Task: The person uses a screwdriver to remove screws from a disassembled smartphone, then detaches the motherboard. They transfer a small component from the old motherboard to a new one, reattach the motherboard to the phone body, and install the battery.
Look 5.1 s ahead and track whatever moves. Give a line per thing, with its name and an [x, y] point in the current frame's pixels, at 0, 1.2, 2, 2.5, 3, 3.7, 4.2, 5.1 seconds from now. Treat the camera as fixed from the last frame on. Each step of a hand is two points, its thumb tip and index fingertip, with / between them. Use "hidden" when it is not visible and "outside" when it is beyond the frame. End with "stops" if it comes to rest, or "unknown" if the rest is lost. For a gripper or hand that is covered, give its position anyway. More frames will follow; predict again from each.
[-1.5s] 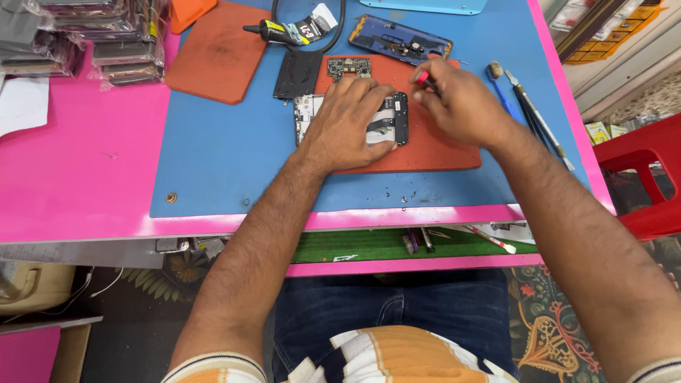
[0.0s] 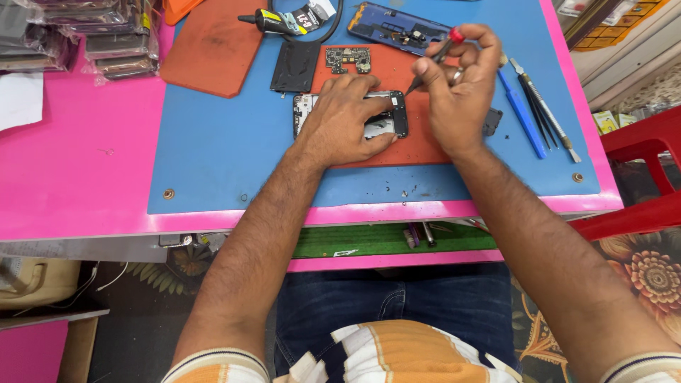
red-capped precision screwdriver: [433, 63] [430, 64] [429, 64] [433, 64] [433, 64] [405, 64] stops
right hand: [421, 60]/[459, 35] [418, 64]/[454, 35] [416, 64]/[452, 39] [423, 62]/[461, 34] [424, 61]/[461, 32] [399, 75]/[415, 48] [395, 57]/[424, 36] [399, 50]/[422, 39]

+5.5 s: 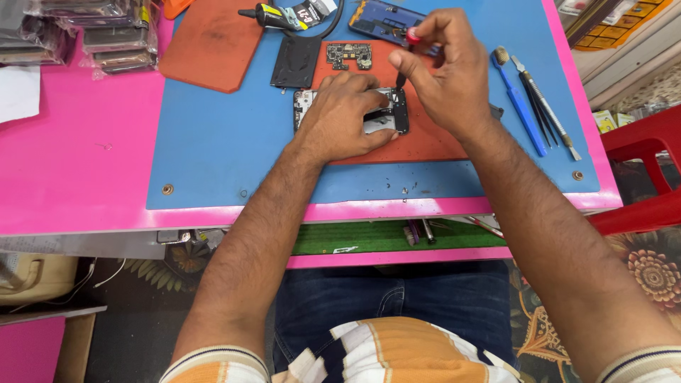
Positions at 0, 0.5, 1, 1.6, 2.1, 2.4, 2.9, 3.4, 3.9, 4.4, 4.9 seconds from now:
red-capped precision screwdriver: [405, 62] [404, 61] [408, 61] [433, 51] [426, 98] [434, 94] [441, 92] [445, 90] [442, 95] [428, 104] [429, 104]
left hand: [399, 134]/[395, 98] [399, 134]/[395, 98] [401, 134]/[394, 100] [401, 134]/[386, 106] [392, 136]/[385, 97] [387, 135]/[391, 84] [389, 135]/[393, 77] [393, 134]/[397, 75] [391, 133]/[391, 78] [390, 132]/[389, 86] [386, 134]/[383, 91]
right hand: [393, 55]/[425, 41] [398, 64]/[423, 39] [390, 63]/[425, 31] [426, 34]/[447, 16] [421, 113]/[418, 90] [420, 99]/[426, 77] [423, 97]/[431, 76] [424, 90]/[431, 73] [417, 101]/[425, 78] [409, 108]/[419, 88] [423, 110]/[421, 93]

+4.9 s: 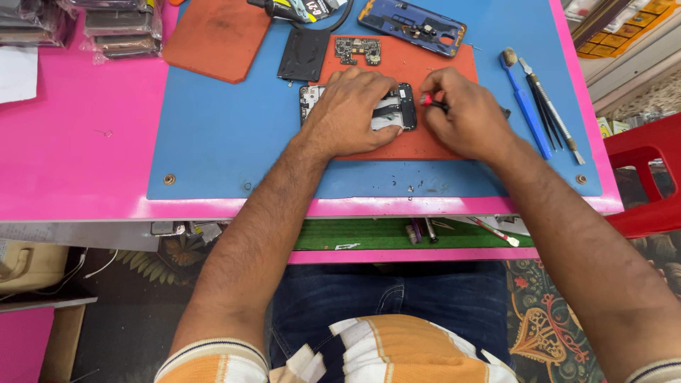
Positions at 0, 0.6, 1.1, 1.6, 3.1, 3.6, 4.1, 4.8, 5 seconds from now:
red-capped precision screwdriver: [435, 102] [453, 65] [486, 71] hidden [531, 69] stops
opened smartphone body: [358, 107] [354, 109] [359, 117] [357, 108] [324, 61] [343, 46] [364, 115] [364, 122] [364, 122]
phone motherboard: [358, 48] [358, 48] [358, 48] [358, 48] [359, 55] [396, 30] [464, 27] [410, 29] [417, 33]
left hand: [392, 131]/[391, 87] [393, 123]/[383, 86] [351, 62]/[348, 53] [296, 91]/[286, 95] [278, 15]/[278, 1] outside [360, 59]/[364, 52] [399, 28]/[399, 27] [400, 43]/[394, 37]
right hand: [430, 107]/[429, 90] [443, 72]/[446, 50] [478, 73]/[477, 48] [475, 83]/[483, 59] [365, 67]/[377, 42] [414, 38]/[424, 20] [470, 7]/outside [439, 39]/[436, 16] [437, 40]/[433, 20]

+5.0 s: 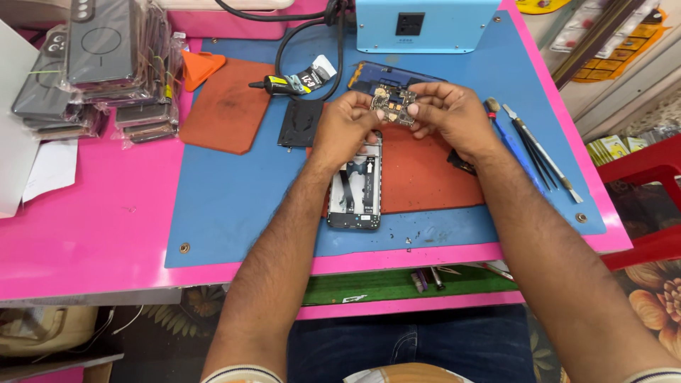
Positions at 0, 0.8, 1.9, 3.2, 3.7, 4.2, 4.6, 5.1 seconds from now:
phone motherboard: [395, 105] [378, 103] [391, 95] [387, 99] [385, 100] [386, 100] [381, 107] [386, 111]
small black camera module: hidden hidden hidden [419, 89] [418, 88] [418, 89] [399, 93] hidden
left hand: [381, 114]/[376, 109] [365, 103]/[362, 90] [372, 96]/[379, 90] [381, 107]/[371, 88] [381, 106]/[377, 86] [379, 106]/[377, 90] [378, 108]/[378, 91] [393, 114]/[387, 96]
right hand: [414, 108]/[410, 91] [414, 88]/[414, 82] [417, 103]/[418, 94] [429, 97]/[428, 86] [423, 98]/[424, 84] [425, 98]/[425, 87] [413, 113]/[408, 101] [403, 119]/[402, 110]

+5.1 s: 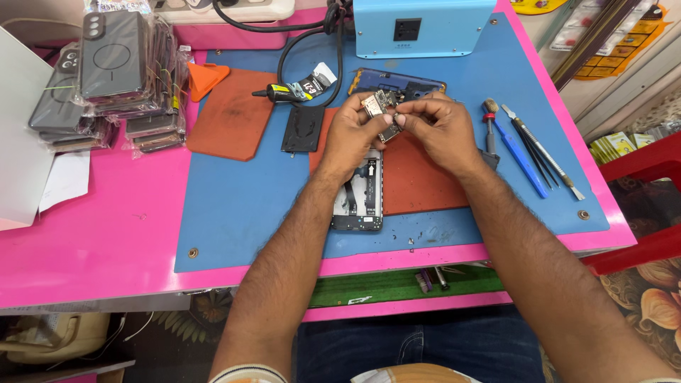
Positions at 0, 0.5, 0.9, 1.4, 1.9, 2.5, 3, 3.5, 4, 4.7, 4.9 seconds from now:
left hand: [390, 116]/[384, 98] [385, 106]/[375, 94] [386, 108]/[377, 90] [389, 112]/[383, 93] [389, 116]/[388, 101] [389, 115]/[386, 99] [393, 117]/[390, 101] [396, 116]/[392, 101] [395, 118]/[392, 103] [381, 105]/[385, 96] [380, 104]/[385, 95]
right hand: [400, 120]/[399, 111] [399, 128]/[398, 105] [403, 119]/[398, 103] [402, 118]/[399, 103] [402, 123]/[400, 101] [402, 121]/[400, 99] [405, 118]/[403, 101] [404, 117]/[404, 102] [408, 116]/[409, 101] [419, 100]/[412, 94] [419, 100]/[412, 93]

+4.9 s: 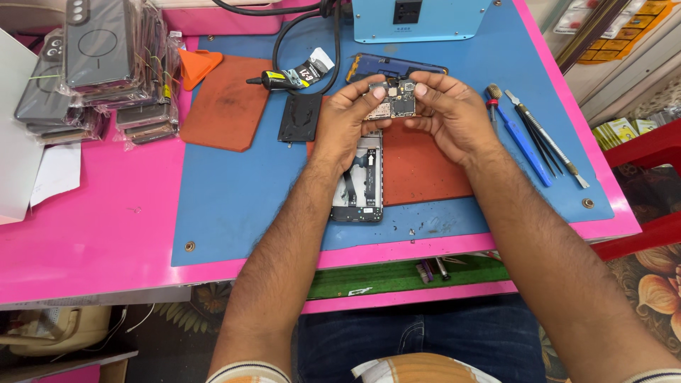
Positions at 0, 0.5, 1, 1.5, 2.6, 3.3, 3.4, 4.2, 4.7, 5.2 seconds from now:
phone motherboard: [390, 100] [391, 102] [398, 103] [350, 73] [343, 70] [355, 70] [360, 67] [396, 76] [394, 95] [370, 77]
left hand: [379, 90]/[385, 80] [383, 92]/[387, 79] [387, 101]/[389, 88] [338, 83]/[339, 67] [331, 80]/[327, 64] [340, 79]/[338, 64] [346, 80]/[344, 64] [377, 96]/[388, 81] [385, 106]/[388, 88] [372, 91]/[369, 82]
right hand: [420, 85]/[413, 78] [417, 86]/[412, 79] [413, 93]/[416, 79] [457, 59]/[459, 46] [401, 59]/[385, 53] [388, 62]/[396, 64] [393, 53]/[394, 54] [436, 67]/[425, 70] [419, 80]/[417, 74] [402, 100]/[399, 91]

